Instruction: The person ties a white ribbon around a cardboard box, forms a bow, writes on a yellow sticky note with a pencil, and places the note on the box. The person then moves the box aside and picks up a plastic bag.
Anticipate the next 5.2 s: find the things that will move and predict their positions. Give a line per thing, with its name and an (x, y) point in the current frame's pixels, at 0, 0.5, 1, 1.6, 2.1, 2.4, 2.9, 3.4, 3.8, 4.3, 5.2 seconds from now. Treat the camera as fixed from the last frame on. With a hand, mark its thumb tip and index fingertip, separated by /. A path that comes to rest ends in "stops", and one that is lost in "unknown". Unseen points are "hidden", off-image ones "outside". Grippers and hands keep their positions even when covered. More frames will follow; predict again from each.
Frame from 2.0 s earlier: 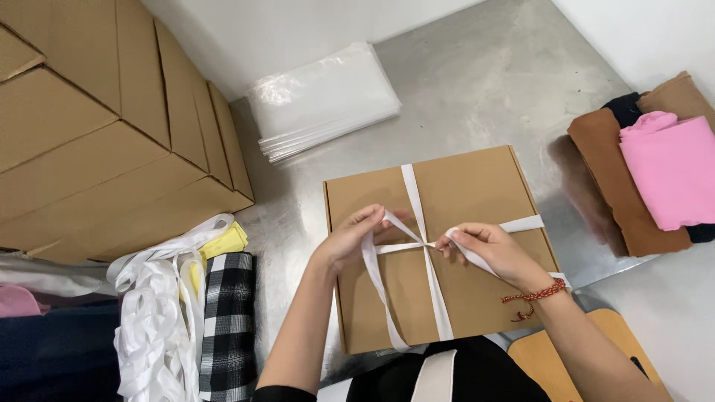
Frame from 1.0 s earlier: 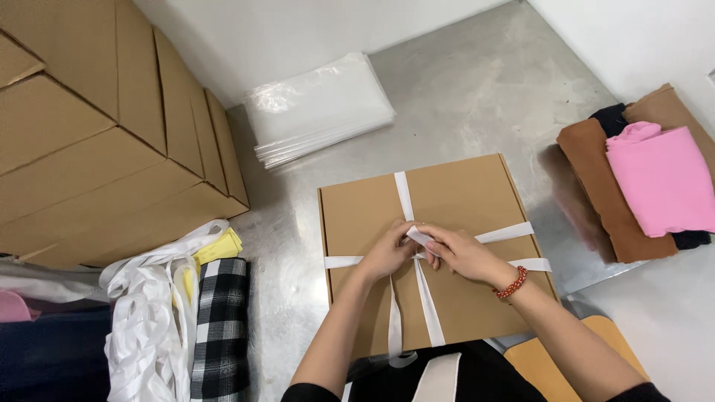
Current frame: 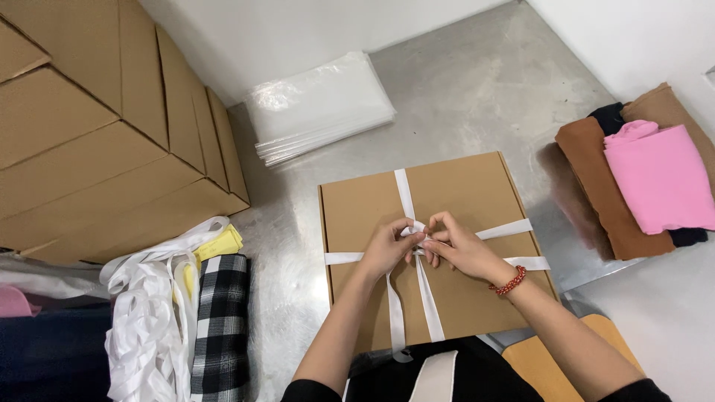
left hand: (423, 236)/(423, 231) (424, 239)/(424, 232) (425, 236)/(432, 238) (427, 247)/(433, 242) (428, 246)/(431, 244) (413, 244)/(422, 236) (375, 237)/(382, 227) (397, 259)/(397, 231) (457, 338)/(450, 328) (428, 244)/(424, 233) (426, 233)/(421, 233)
right hand: (427, 243)/(428, 230) (427, 247)/(422, 222) (432, 248)/(425, 222) (448, 222)/(437, 221) (433, 240)/(426, 235) (458, 221)/(456, 221) (492, 222)/(492, 220) (488, 241)/(490, 222) (493, 226)/(488, 224) (481, 204)/(486, 158) (435, 237)/(435, 221)

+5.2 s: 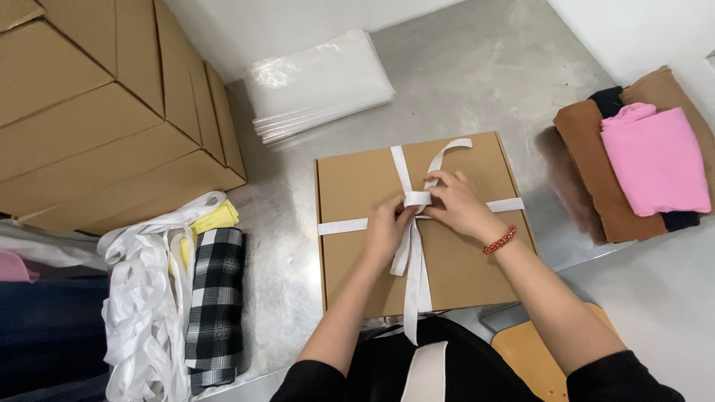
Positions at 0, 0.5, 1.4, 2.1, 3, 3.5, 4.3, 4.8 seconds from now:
white ribbon: (416, 208) (414, 215) (414, 221) (411, 217) (406, 224) (370, 223) stops
black and white plaid cloth: (216, 306) (216, 306) (216, 306) (216, 306) (216, 306) (216, 306) (208, 329) (213, 325)
left hand: (417, 208)/(412, 209) (417, 213)/(412, 208) (409, 266)/(394, 255) (372, 205)/(367, 212) (342, 234)/(338, 217) (232, 307)/(197, 285) (214, 348)/(177, 317) (222, 344)/(184, 314)
right hand: (426, 213)/(426, 198) (453, 226)/(456, 228) (436, 189)/(442, 165) (476, 200)/(479, 195) (419, 226)/(418, 213) (276, 264)/(274, 258) (220, 244)/(220, 245) (213, 247)/(208, 227)

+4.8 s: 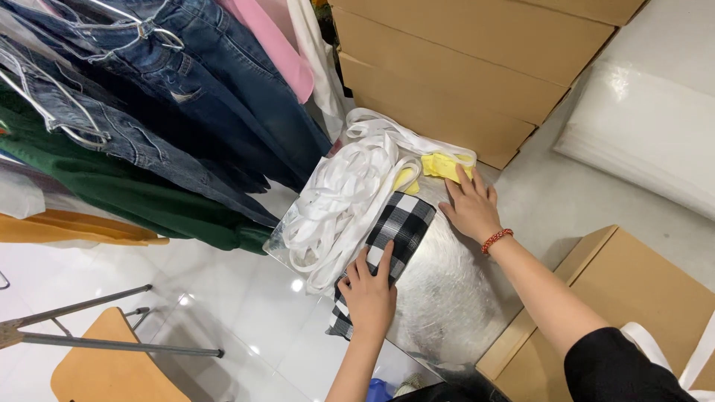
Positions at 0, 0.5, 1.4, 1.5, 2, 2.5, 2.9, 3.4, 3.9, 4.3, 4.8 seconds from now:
messy stack of yellow notes: (447, 168) (459, 185) (461, 188) (464, 183) (458, 192) stops
neat stack of yellow notes: (406, 180) (406, 180) (406, 180) (406, 180) (406, 180) (406, 177) (455, 175) (464, 222) (466, 230) (474, 241) (476, 231)
black and white plaid cloth: (382, 259) (383, 262) (384, 268) (384, 265) (379, 265) (382, 264) (384, 266) (385, 271) (385, 272) (378, 277) (378, 277)
left hand: (385, 288)/(389, 243) (408, 271)/(392, 243) (401, 272)/(394, 242) (401, 273)/(393, 241) (400, 271)/(392, 242) (401, 271)/(394, 243) (402, 272)/(394, 240) (405, 275)/(395, 242) (410, 268)/(383, 238) (455, 226)/(463, 217) (449, 218)/(450, 220)
right hand: (439, 203)/(447, 181) (476, 194)/(468, 190) (442, 210)/(438, 204) (428, 199)/(428, 192) (402, 186)/(414, 173) (401, 187)/(415, 170) (463, 179)/(469, 159) (480, 222)/(483, 209) (484, 225)/(484, 216) (481, 224)/(482, 222) (491, 217)/(494, 216)

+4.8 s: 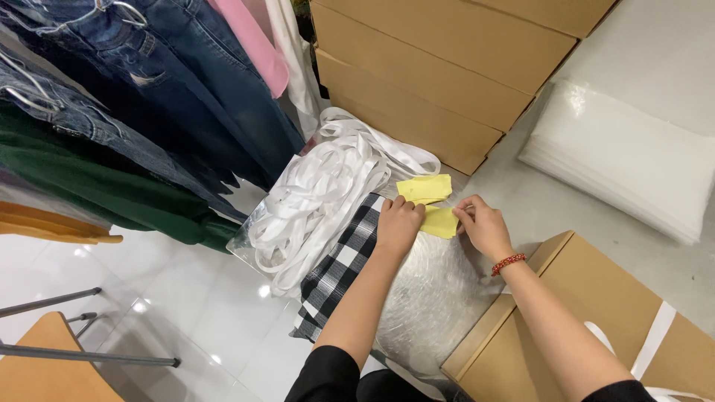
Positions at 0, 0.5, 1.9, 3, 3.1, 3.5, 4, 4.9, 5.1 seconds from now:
single yellow sticky note: hidden (447, 210) (359, 276) (362, 170) (357, 162) (336, 123) (350, 145) (380, 172) (395, 193)
yellow pencil: hidden hidden hidden hidden hidden (319, 216) (319, 216) (318, 233) (315, 255)
pile of white ribbons: (316, 201) (316, 201) (321, 196) (311, 191) (309, 191) (313, 182) (319, 182) (318, 182) (329, 180)
left hand: (416, 213)/(417, 215) (359, 218)/(362, 211) (349, 210)/(356, 202) (319, 245)/(319, 239) (314, 243)/(315, 239) (273, 224)/(284, 210) (315, 230)/(316, 225) (317, 244)/(309, 243) (296, 274)/(294, 275)
right hand: (455, 212)/(457, 211) (457, 207)/(454, 199) (362, 255)/(362, 260) (366, 170)/(368, 174) (361, 165)/(360, 168) (345, 123)/(347, 122) (360, 139)/(364, 138) (390, 170)/(393, 167) (405, 194)/(409, 183)

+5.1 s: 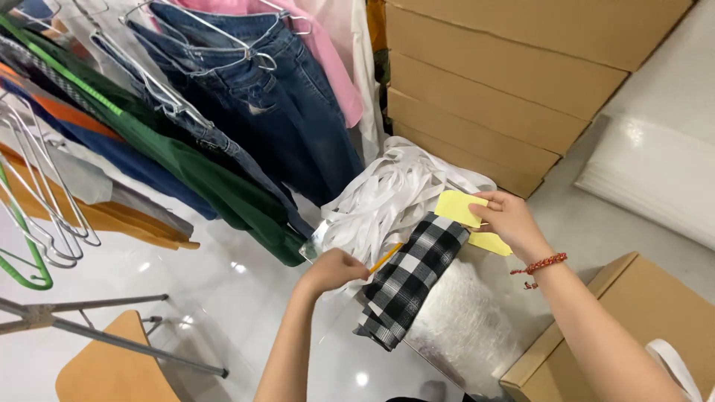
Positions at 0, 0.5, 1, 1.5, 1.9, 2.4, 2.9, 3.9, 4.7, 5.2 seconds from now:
single yellow sticky note: (460, 208) (534, 308) outside outside outside outside outside outside outside outside
yellow pencil: (385, 259) (508, 271) outside outside outside outside outside outside outside outside
left hand: (368, 274)/(364, 277) (501, 334)/(495, 337) outside/(669, 367) outside outside outside outside outside outside outside
right hand: (471, 208)/(474, 200) (553, 307)/(567, 262) outside outside outside outside outside outside outside outside

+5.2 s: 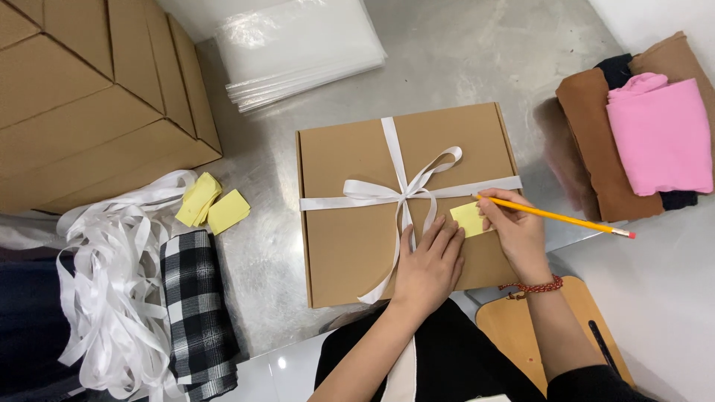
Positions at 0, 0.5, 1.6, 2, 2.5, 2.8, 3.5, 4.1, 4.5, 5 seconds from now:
yellow pencil: (553, 216) (530, 210) (534, 211) (536, 206) (541, 207) (549, 205) (549, 210) (554, 209) stops
right hand: (482, 203)/(480, 193) (468, 212)/(464, 207) (473, 213)/(469, 209) (475, 214)/(471, 209) (478, 212)/(474, 208) (481, 211)/(479, 207) (485, 212)/(481, 208) (488, 210)/(486, 205) stops

